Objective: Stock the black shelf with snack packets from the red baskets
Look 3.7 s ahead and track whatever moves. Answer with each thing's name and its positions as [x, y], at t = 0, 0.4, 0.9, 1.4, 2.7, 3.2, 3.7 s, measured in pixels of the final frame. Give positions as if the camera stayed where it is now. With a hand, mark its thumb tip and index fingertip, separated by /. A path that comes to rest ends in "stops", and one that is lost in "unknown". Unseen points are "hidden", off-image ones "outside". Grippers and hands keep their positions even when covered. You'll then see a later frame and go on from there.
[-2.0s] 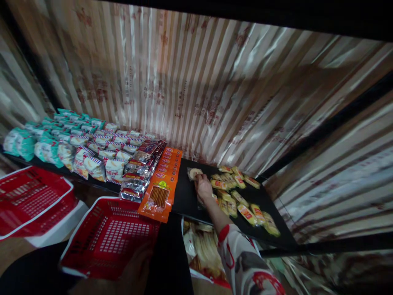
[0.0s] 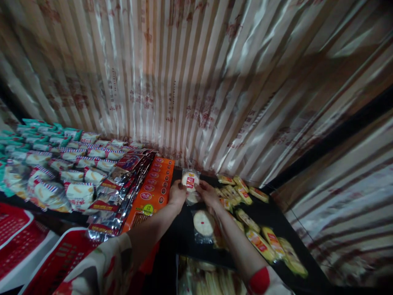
round white rice cracker packet: [190, 180] [184, 169] [180, 168] stops
round white rice cracker packet: [193, 197] [193, 197] [193, 197] [193, 197] [185, 199] [189, 194] [185, 179]
left hand: [184, 186]/[183, 181] [185, 185]/[187, 176] [182, 182]/[186, 173] [180, 181]/[183, 176] [178, 192]/[182, 192] [186, 192]/[187, 187] unknown
right hand: [194, 184]/[194, 182] [189, 172]/[189, 170] [186, 170]/[187, 170] [190, 175]/[189, 172] [188, 207]/[182, 196] [192, 187]/[191, 185] [187, 180]/[189, 182]

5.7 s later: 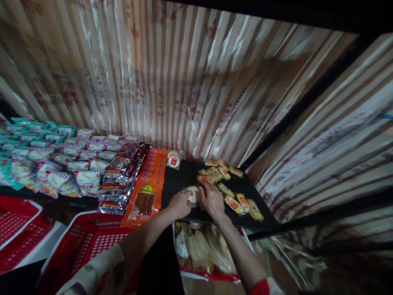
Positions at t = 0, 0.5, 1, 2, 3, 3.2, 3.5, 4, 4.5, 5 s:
round white rice cracker packet: [193, 195] [190, 193] [183, 187] [181, 182] [174, 164] stops
left hand: [187, 204]/[194, 195] [191, 207]/[188, 192] [185, 193]/[185, 188] [181, 186]/[181, 182] [174, 179]/[176, 169] [174, 179]/[176, 169] [174, 177]/[176, 168] [174, 177]/[175, 169] [177, 192]/[181, 186] [178, 231]/[182, 219]
right hand: [202, 187]/[200, 182] [201, 194]/[197, 187] [190, 189]/[187, 182] [183, 185]/[179, 177] [179, 167]/[179, 166] [178, 167]/[179, 166] [178, 166]/[178, 164] [178, 165]/[179, 162] [183, 183]/[182, 179] [179, 227]/[181, 216]

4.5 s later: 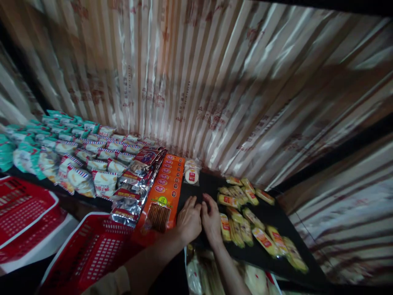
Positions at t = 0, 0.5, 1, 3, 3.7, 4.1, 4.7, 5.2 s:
round white rice cracker packet: hidden hidden hidden hidden outside outside [210, 223] [197, 186]
left hand: [197, 214]/[201, 206] [200, 271]/[204, 252] outside unknown
right hand: [204, 203]/[202, 196] [198, 261]/[200, 244] outside/[229, 293] outside outside outside [215, 225]/[213, 217] [202, 187]/[200, 181]

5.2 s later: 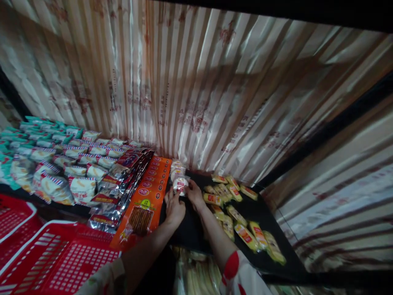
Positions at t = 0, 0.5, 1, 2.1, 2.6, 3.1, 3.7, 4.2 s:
red basket of rice cracker packets: [200, 275] [200, 275] [200, 275] [208, 280] [207, 273] [191, 273] [183, 275] [185, 271]
left hand: [180, 203]/[180, 191] [178, 196]/[180, 185] [180, 202]/[183, 192] outside outside unknown
right hand: [186, 186]/[185, 181] [184, 183]/[183, 179] [188, 188]/[189, 181] outside/[242, 275] outside/[238, 283] outside/[233, 294] outside/[223, 282] outside/[214, 294]

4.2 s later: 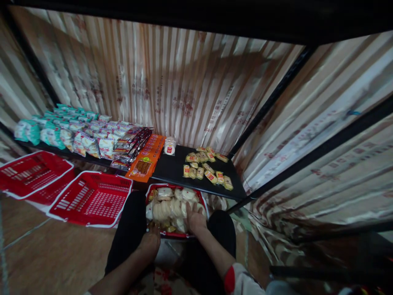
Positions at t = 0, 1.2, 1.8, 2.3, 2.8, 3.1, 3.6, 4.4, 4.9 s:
round white rice cracker packet: hidden [175, 199] [175, 164] [171, 154] [170, 152] stops
left hand: [153, 242]/[160, 232] [168, 196]/[168, 195] [170, 174]/[168, 164] [168, 164]/[168, 156] [168, 160]/[169, 155] [167, 160]/[168, 154] [168, 157]/[168, 153] [170, 200]/[171, 191] [165, 196]/[169, 193]
right hand: [187, 220]/[188, 203] [182, 195]/[181, 192] [177, 163]/[177, 162] [173, 154]/[173, 153] [173, 153]/[173, 151] [172, 153]/[173, 150] [171, 152]/[173, 150] [193, 210]/[190, 206] [180, 208]/[176, 203]

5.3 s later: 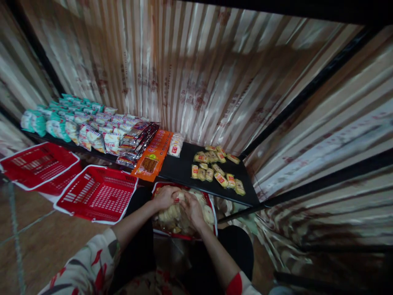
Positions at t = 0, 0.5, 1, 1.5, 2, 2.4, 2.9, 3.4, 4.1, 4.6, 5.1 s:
round white rice cracker packet: [179, 197] [179, 186] [176, 164] [175, 156] stops
left hand: [178, 195]/[183, 193] [170, 185]/[171, 176] [172, 179]/[176, 168] [174, 171]/[175, 160] [173, 168]/[175, 159] [172, 165]/[175, 158] [174, 166]/[177, 162] [177, 219]/[183, 217] [180, 230]/[186, 228] [182, 213]/[181, 199] [179, 213]/[181, 211]
right hand: [182, 201]/[180, 195] [182, 189]/[182, 189] [179, 167]/[179, 166] [178, 158]/[179, 157] [179, 156]/[181, 154] [179, 155]/[181, 153] [180, 161]/[181, 157] [203, 211]/[204, 204] [205, 221]/[202, 222] [204, 212]/[201, 213] [196, 217]/[198, 212]

